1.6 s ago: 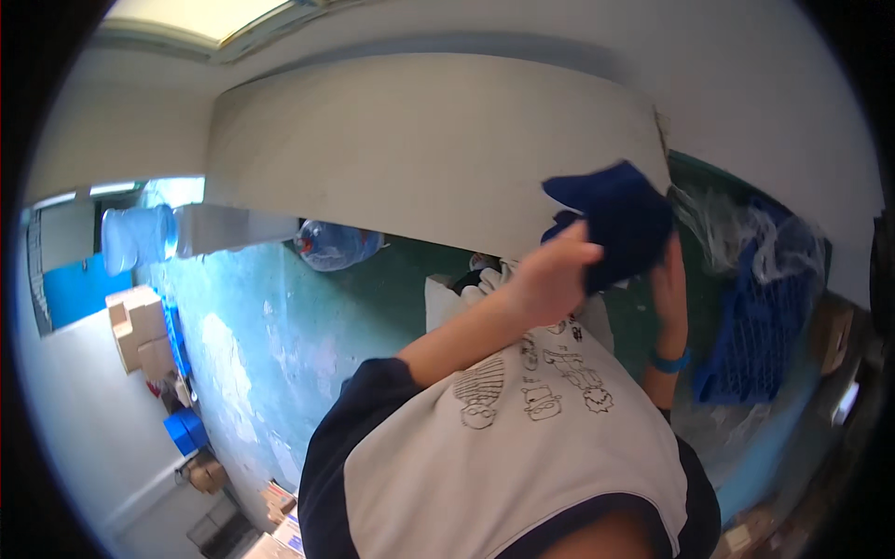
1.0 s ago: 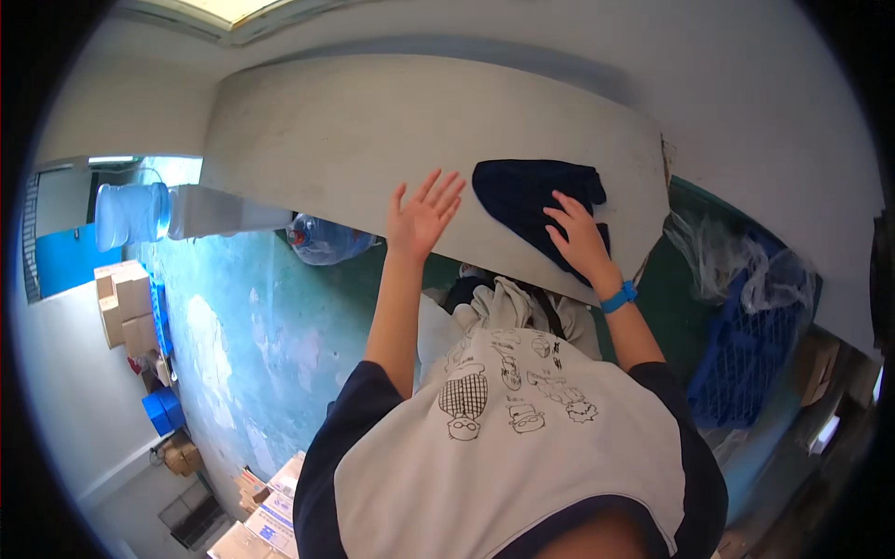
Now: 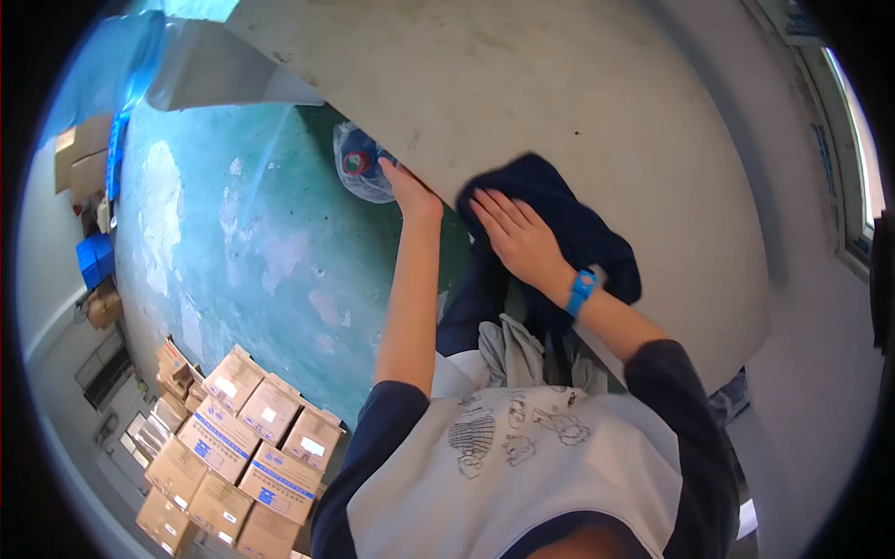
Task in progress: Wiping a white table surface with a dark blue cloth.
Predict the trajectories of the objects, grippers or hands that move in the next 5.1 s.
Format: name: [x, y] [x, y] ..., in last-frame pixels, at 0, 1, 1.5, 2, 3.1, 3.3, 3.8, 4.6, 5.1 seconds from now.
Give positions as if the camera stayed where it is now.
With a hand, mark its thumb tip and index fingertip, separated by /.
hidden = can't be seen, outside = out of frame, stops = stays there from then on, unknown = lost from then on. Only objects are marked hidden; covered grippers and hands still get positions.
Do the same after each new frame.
dark blue cloth: [555, 231] [548, 222] [552, 233] [539, 201] [531, 212] [543, 231] [541, 230] [565, 211] [574, 214]
left hand: [378, 163]/[410, 142] [376, 157]/[388, 159] [384, 150]/[396, 151] [390, 145]/[403, 148] [385, 148]/[399, 150] [384, 149]/[397, 152] [384, 147]/[398, 151] [378, 157]/[389, 161] [378, 152]/[387, 153]
right hand: [504, 249]/[484, 219] [526, 265]/[513, 229] [528, 275]/[514, 238] [498, 216]/[485, 172] [495, 234]/[487, 198] [531, 268]/[525, 233] [507, 262]/[502, 231] [551, 242]/[541, 207] [560, 238]/[544, 203]

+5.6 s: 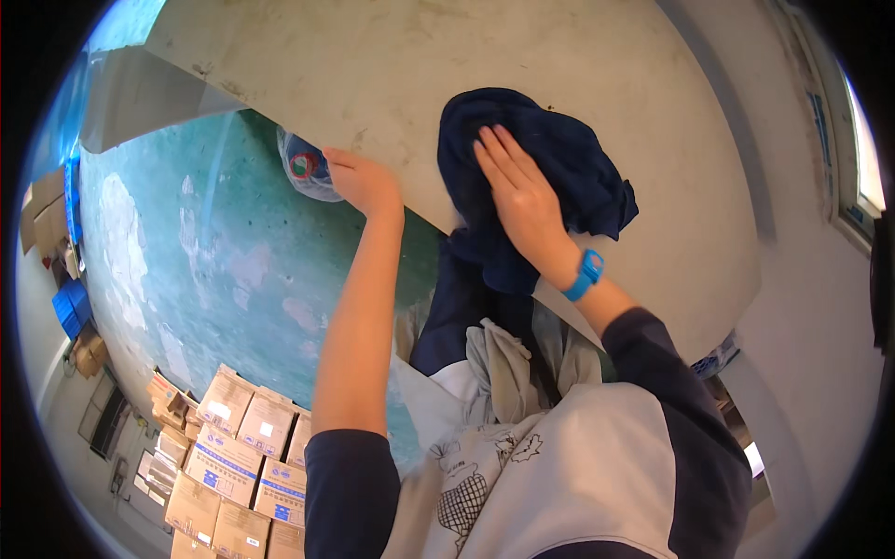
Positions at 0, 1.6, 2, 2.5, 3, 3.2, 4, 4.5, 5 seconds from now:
dark blue cloth: [531, 179] [536, 127] [527, 146] [529, 203] [558, 176] [571, 135] [504, 111] [535, 65] [535, 88]
left hand: [322, 151]/[338, 153] [317, 151]/[306, 152] [535, 120]/[516, 76] [527, 193]/[536, 157] [576, 146]/[604, 108] [578, 129]/[607, 93] [505, 105]/[517, 62] [555, 38]/[589, 18] [539, 85]/[577, 65]
right hand: [507, 193]/[486, 156] [539, 128]/[553, 101] [645, 184]/[679, 174] [648, 190]/[685, 180] [643, 191]/[681, 181] [640, 191]/[677, 180] [620, 239]/[660, 248] [617, 238]/[661, 247] [609, 235]/[654, 243]

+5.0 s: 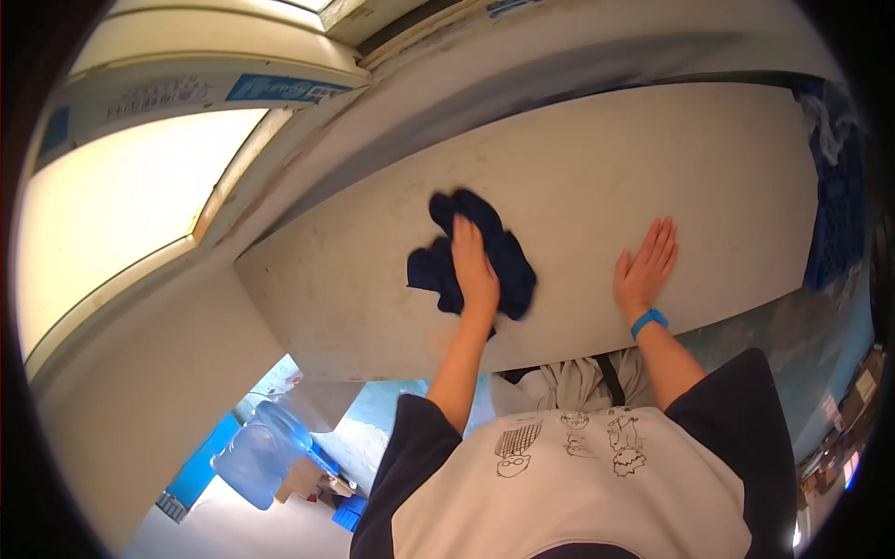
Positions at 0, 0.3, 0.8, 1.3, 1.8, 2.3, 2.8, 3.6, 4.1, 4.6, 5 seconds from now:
dark blue cloth: [475, 261] [480, 240] [486, 255] [447, 233] [489, 228] [466, 228] [573, 190] [648, 158] [472, 274] [416, 255] [431, 266]
left hand: [478, 249]/[473, 219] [490, 228]/[491, 192] [499, 230]/[497, 189] [453, 186]/[424, 163] [481, 199]/[474, 163] [485, 189]/[461, 159] [643, 173]/[636, 131] [703, 160]/[704, 120] [440, 257]/[398, 238] [402, 231]/[364, 224] [430, 238]/[387, 225]
right hand: [627, 250]/[660, 219] [626, 252]/[660, 220] [625, 253]/[658, 223] [618, 252]/[652, 220] [630, 248]/[662, 219] [629, 248]/[660, 217] [620, 254]/[653, 222] [592, 254]/[623, 227] [623, 244]/[648, 213] [632, 244]/[655, 214] [635, 248]/[658, 216]

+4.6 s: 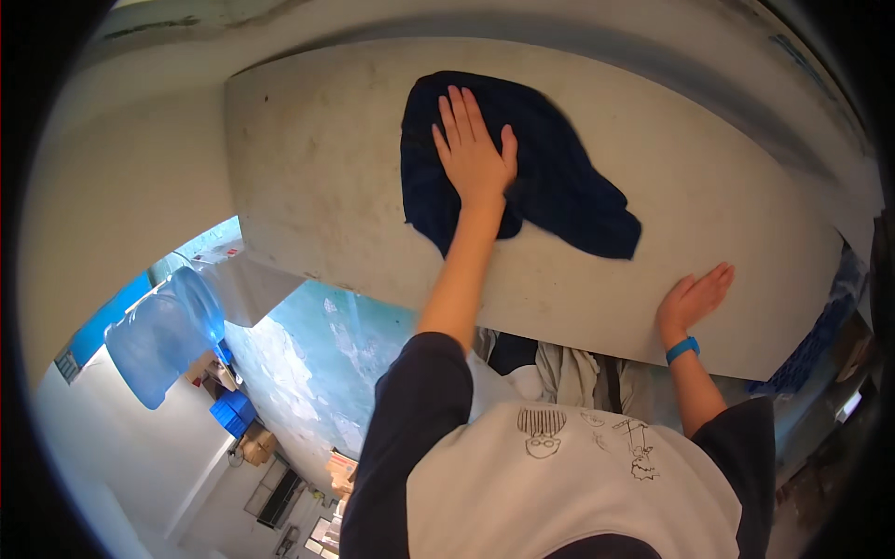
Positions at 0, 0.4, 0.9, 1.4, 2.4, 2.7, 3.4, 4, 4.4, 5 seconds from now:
dark blue cloth: [503, 162] [515, 184] [541, 206] [528, 194] [542, 218] [544, 212] [537, 145] [538, 163] [504, 154] [492, 151]
left hand: [502, 127]/[464, 93] [530, 154]/[495, 110] [557, 238]/[527, 191] [544, 165]/[504, 124] [565, 226]/[529, 185] [593, 225]/[560, 186] [574, 119]/[548, 77] [604, 168]/[613, 124] [560, 165]/[583, 126] [544, 131]/[538, 88]

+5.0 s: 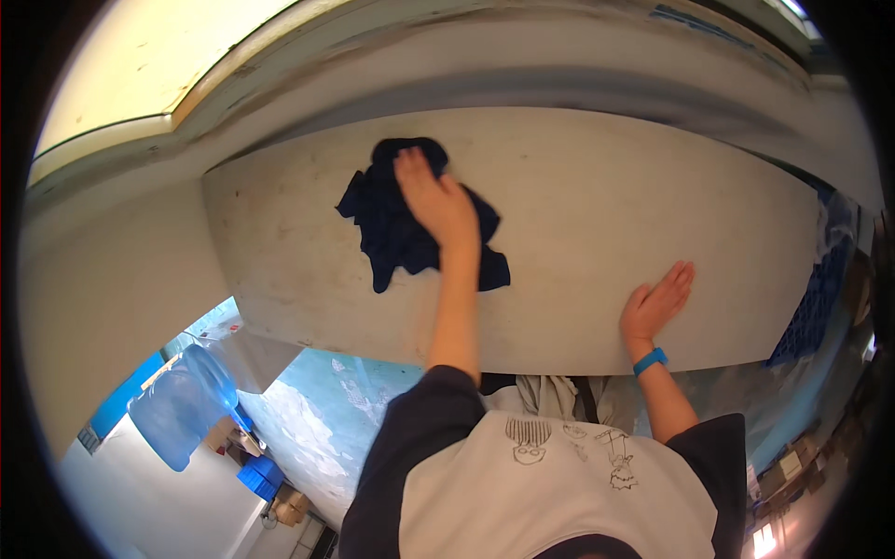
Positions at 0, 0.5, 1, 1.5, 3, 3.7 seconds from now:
dark blue cloth: [417, 217] [445, 213] [439, 207] [475, 202] [466, 283] [487, 317]
left hand: [461, 184]/[444, 147] [490, 199]/[484, 157] [451, 174]/[443, 137] [525, 206]/[548, 171] [494, 291]/[478, 245] [526, 313]/[521, 299]

